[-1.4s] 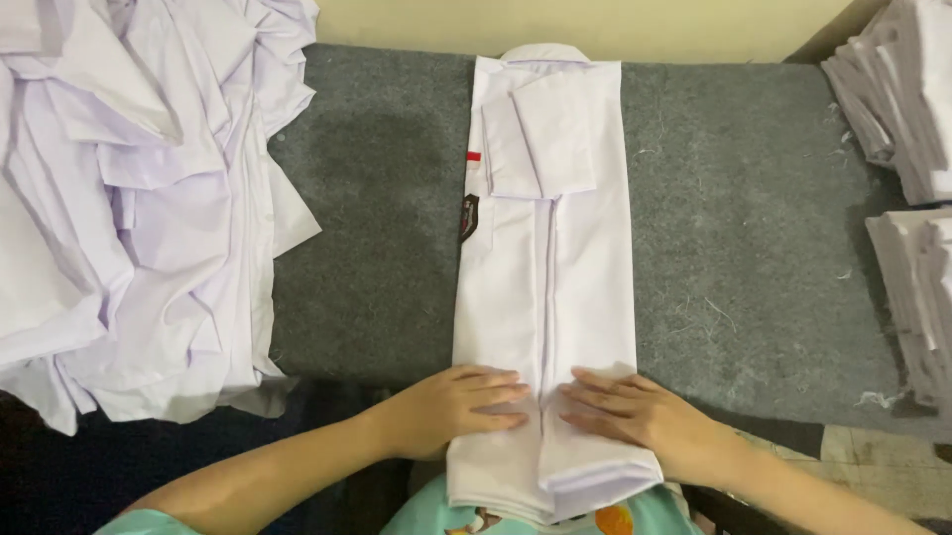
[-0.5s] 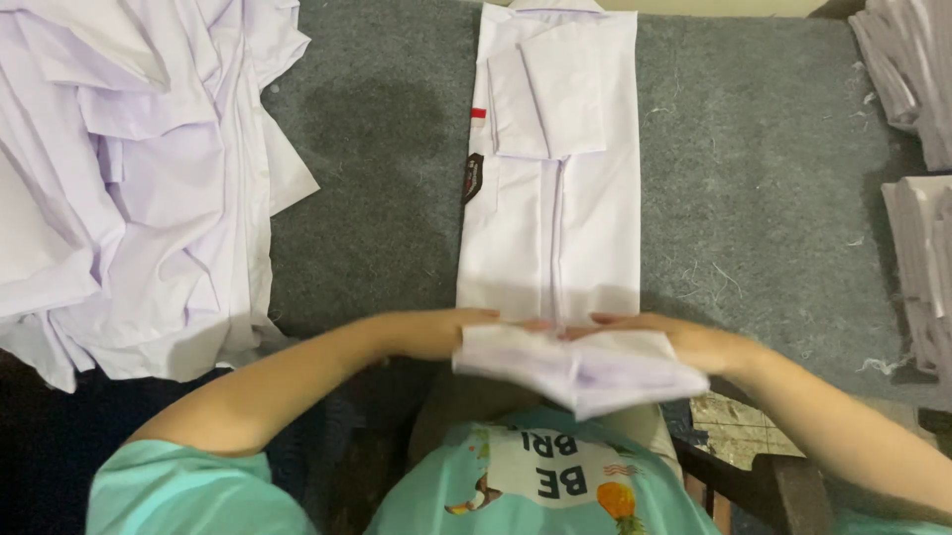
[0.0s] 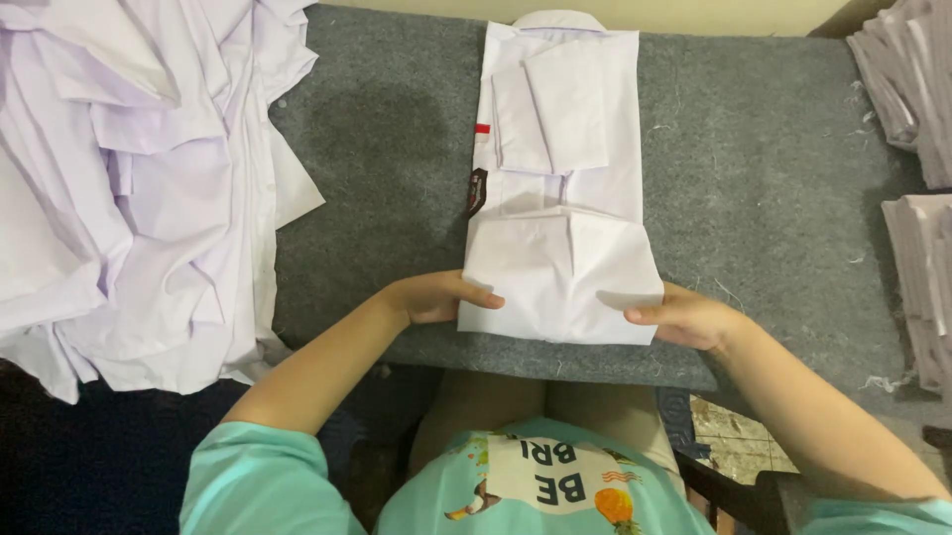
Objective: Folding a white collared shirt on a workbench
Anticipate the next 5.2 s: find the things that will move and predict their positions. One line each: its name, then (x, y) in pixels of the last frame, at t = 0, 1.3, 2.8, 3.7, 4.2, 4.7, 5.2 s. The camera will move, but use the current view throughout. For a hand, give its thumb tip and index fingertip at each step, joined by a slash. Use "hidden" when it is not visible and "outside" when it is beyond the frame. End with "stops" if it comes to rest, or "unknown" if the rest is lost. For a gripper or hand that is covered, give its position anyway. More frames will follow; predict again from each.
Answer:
left hand: (512, 297)/(522, 280) (516, 232)/(522, 203) (466, 313)/(467, 318) (471, 332)/(465, 339) (478, 265)/(472, 264) (483, 224)/(476, 220) (481, 219)/(460, 197)
right hand: (622, 311)/(596, 292) (609, 258)/(609, 237) (646, 327)/(642, 332) (640, 343)/(645, 367) (661, 283)/(653, 288) (640, 240)/(642, 235) (639, 240)/(655, 225)

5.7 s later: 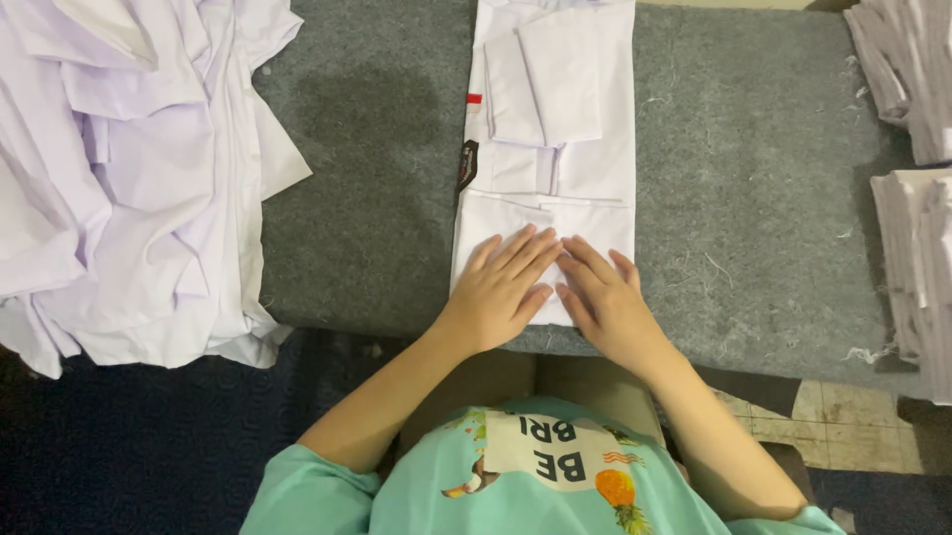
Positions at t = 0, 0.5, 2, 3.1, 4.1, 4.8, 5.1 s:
white collared shirt: (547, 163) (545, 167) (549, 168) (556, 215) (562, 161) (559, 166) (554, 163)
left hand: (549, 291)/(561, 249) (548, 272)/(554, 219) (465, 324)/(470, 309) (462, 306)/(494, 278) (495, 118)/(481, 148) (570, 80)/(562, 83) (574, 81)/(558, 80)
right hand: (560, 294)/(557, 263) (555, 273)/(557, 228) (641, 337)/(624, 328) (637, 321)/(616, 287) (635, 135)/(633, 148) (633, 133)/(625, 154) (628, 134)/(625, 154)

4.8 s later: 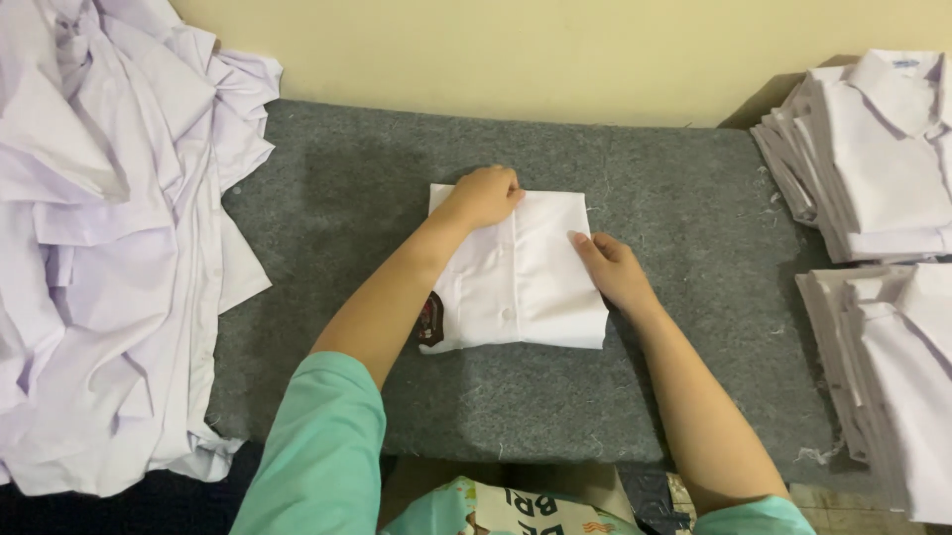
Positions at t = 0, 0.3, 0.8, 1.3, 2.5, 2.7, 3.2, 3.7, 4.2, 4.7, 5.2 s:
white collared shirt: (513, 267) (508, 266) (506, 264) (505, 266) (501, 281) (504, 282) (507, 277) (505, 270) (399, 257) (563, 285) (557, 284)
left hand: (519, 192)/(513, 193) (521, 194)/(508, 193) (522, 186)/(504, 184) (548, 218)/(516, 192) (547, 343)/(547, 295) (540, 338)/(547, 294) (486, 300)/(458, 262) (461, 275)/(436, 287) (459, 206)/(434, 229) (537, 250)/(505, 239) (490, 318)/(468, 295)
right hand: (577, 240)/(572, 257) (572, 241)/(572, 257) (574, 236)/(574, 245) (587, 318)/(586, 338) (515, 326)/(527, 290) (502, 330)/(515, 289) (486, 329)/(497, 281) (544, 302)/(541, 289) (597, 291)/(586, 285) (671, 294)/(671, 290) (643, 335)/(650, 327)

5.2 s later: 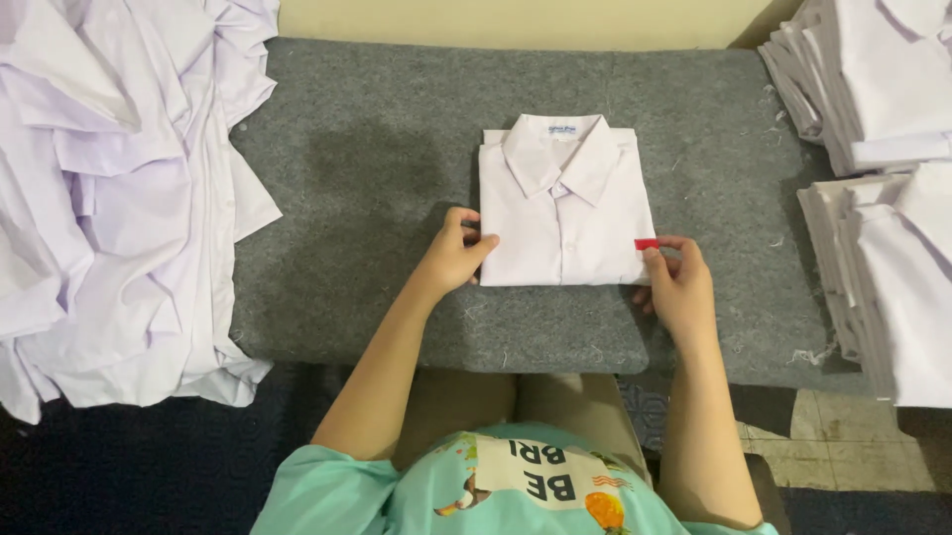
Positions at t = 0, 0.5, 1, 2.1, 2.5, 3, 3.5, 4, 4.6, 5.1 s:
white collared shirt: (564, 205) (570, 207) (547, 223) (540, 247) stops
left hand: (499, 240)/(477, 222) (516, 250)/(505, 249) (495, 262)/(481, 259) (490, 207)/(480, 178) (478, 180)/(478, 177) (473, 178)/(478, 175) (472, 178)/(477, 175) (474, 182)/(477, 183) (471, 186)/(472, 184) (458, 175)/(455, 173)
right hand: (649, 250)/(656, 244) (648, 264)/(661, 279) (625, 294)/(644, 278) (600, 229)/(611, 208) (600, 184)/(601, 180) (599, 178)/(592, 169) (601, 170)/(594, 150) (597, 175)/(598, 169) (592, 172)/(597, 171) (616, 162)/(622, 181)

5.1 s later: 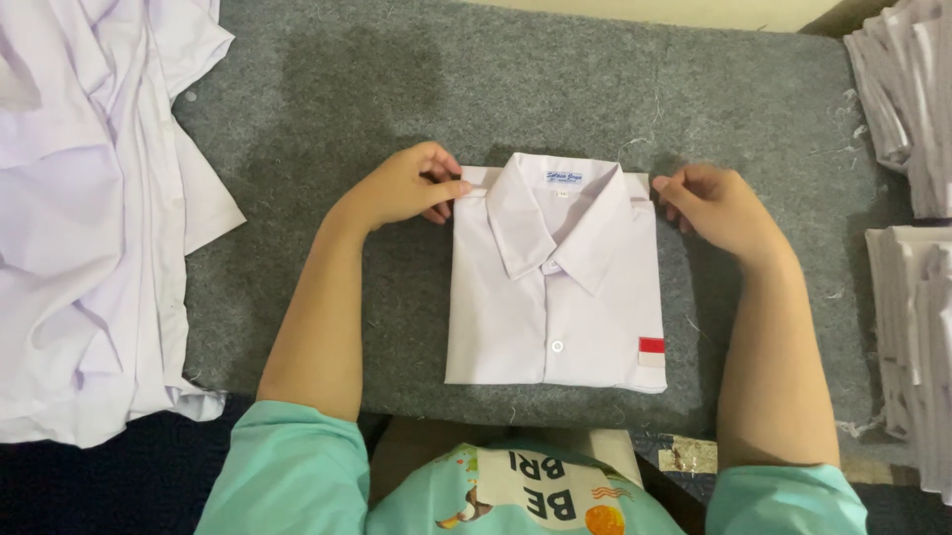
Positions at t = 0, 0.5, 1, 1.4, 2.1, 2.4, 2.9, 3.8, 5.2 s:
left hand: (467, 189)/(462, 184) (466, 205)/(461, 221) (465, 194)/(468, 207) (464, 195)/(460, 203) (469, 180)/(461, 185) (467, 177)/(463, 173) (470, 170)/(454, 152) (466, 158)/(456, 145) (512, 179)/(512, 159)
right hand: (658, 182)/(662, 204) (646, 204)/(655, 223) (650, 207)/(644, 212) (650, 210)/(651, 211) (649, 187)/(652, 191) (650, 184)/(655, 185) (647, 185)/(661, 166) (668, 169)/(671, 162) (537, 236)/(556, 227)

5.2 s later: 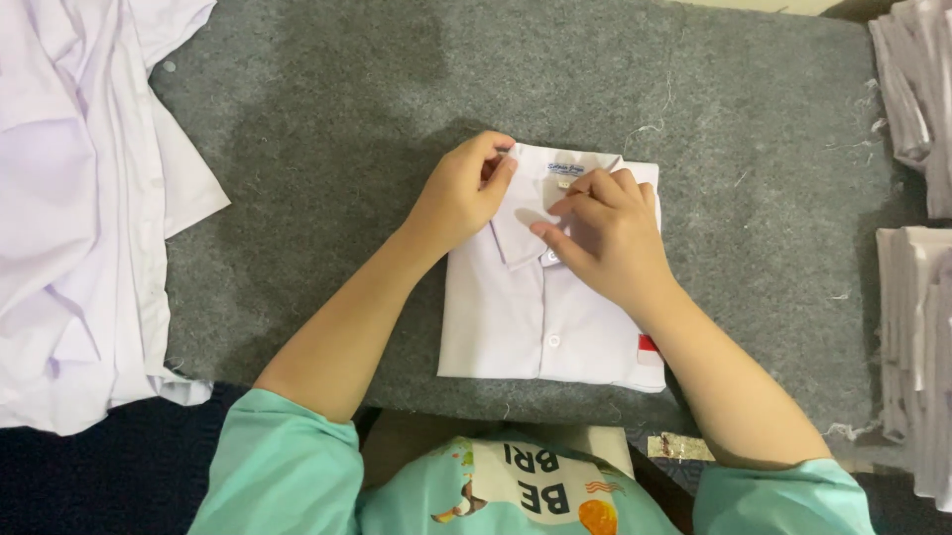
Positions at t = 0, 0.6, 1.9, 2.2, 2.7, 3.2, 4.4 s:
left hand: (512, 164)/(513, 142) (542, 190)/(530, 195) (545, 208)/(530, 210) (524, 201)/(526, 205) (530, 212)/(527, 216) (527, 208)/(539, 173) (548, 171)/(538, 166)
right hand: (536, 227)/(557, 217) (533, 229)/(554, 231) (544, 231)/(554, 237) (543, 233)/(553, 241) (541, 231)/(558, 240) (536, 222)/(554, 238) (575, 175)/(581, 146)

